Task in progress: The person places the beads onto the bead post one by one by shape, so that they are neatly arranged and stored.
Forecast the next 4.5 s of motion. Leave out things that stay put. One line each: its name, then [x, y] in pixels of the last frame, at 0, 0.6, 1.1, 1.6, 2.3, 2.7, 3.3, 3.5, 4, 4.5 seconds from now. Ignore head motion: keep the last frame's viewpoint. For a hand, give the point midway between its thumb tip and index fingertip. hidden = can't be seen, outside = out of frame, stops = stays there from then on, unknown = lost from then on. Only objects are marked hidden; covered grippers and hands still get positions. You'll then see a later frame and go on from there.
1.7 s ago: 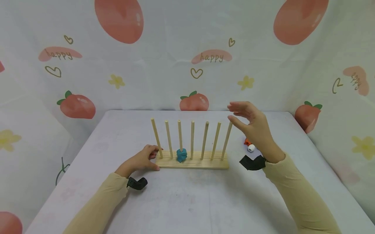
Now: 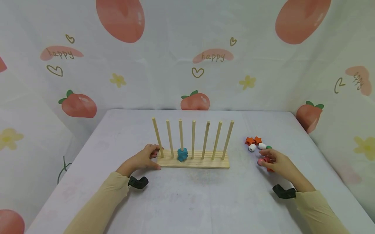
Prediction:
pink round bead: [261, 162] [261, 161] [260, 158] [258, 150] [250, 140] [246, 132] [233, 121] [227, 118] [207, 115] [194, 117]
right hand: [258, 159] [258, 163] [258, 161] [255, 152] [248, 141] [245, 133] [232, 123] [227, 120] [206, 117] [193, 118]

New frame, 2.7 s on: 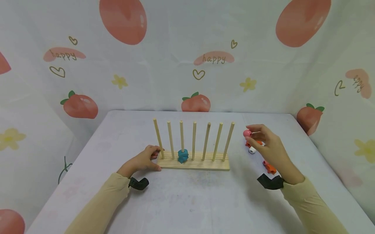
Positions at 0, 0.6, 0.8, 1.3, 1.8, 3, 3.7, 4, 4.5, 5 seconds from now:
pink round bead: [247, 133] [233, 123] [227, 120] [207, 117] [195, 118] [193, 158] stops
right hand: [246, 135] [232, 124] [227, 122] [207, 118] [194, 119] [194, 121] [227, 116] [248, 121] [263, 132] [265, 149]

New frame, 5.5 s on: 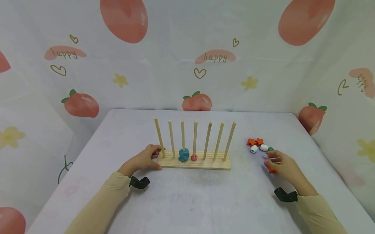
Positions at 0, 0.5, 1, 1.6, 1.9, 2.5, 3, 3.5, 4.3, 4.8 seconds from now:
pink round bead: [267, 161] [268, 161] [267, 159] [261, 149] [256, 146] [249, 138] [245, 131] [234, 127] [208, 121] [198, 114]
right hand: [265, 159] [265, 161] [263, 161] [258, 150] [252, 146] [245, 138] [243, 133] [230, 129] [205, 123] [195, 116]

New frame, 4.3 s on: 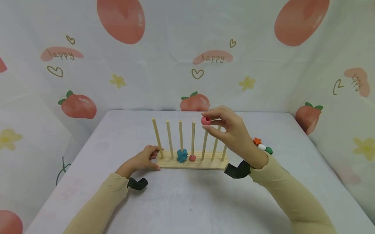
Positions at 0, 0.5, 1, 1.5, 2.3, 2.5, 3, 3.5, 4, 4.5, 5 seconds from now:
pink round bead: [206, 121] [196, 115] [195, 117] [194, 119] [192, 155] stops
right hand: [203, 123] [193, 116] [191, 118] [191, 121] [192, 121] [197, 120] [228, 118] [259, 123] [267, 141] [270, 160] [269, 167]

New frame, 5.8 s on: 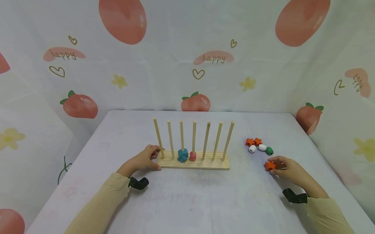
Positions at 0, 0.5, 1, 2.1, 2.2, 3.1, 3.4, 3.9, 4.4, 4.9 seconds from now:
orange star bead: [270, 166] [267, 158] [261, 152] [250, 145] [249, 144] [238, 125] [233, 117] [223, 111] [212, 114] [210, 119]
right hand: [269, 168] [266, 160] [259, 153] [248, 144] [247, 143] [238, 125] [232, 117] [222, 111] [211, 115] [207, 119]

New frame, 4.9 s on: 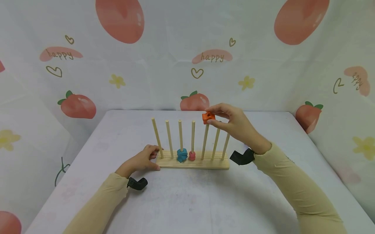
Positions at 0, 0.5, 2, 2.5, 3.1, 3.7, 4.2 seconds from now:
orange star bead: [209, 118] [209, 120] [203, 157] stops
right hand: [206, 118] [205, 119] [213, 115] [241, 105] [254, 116] [255, 137] [255, 140]

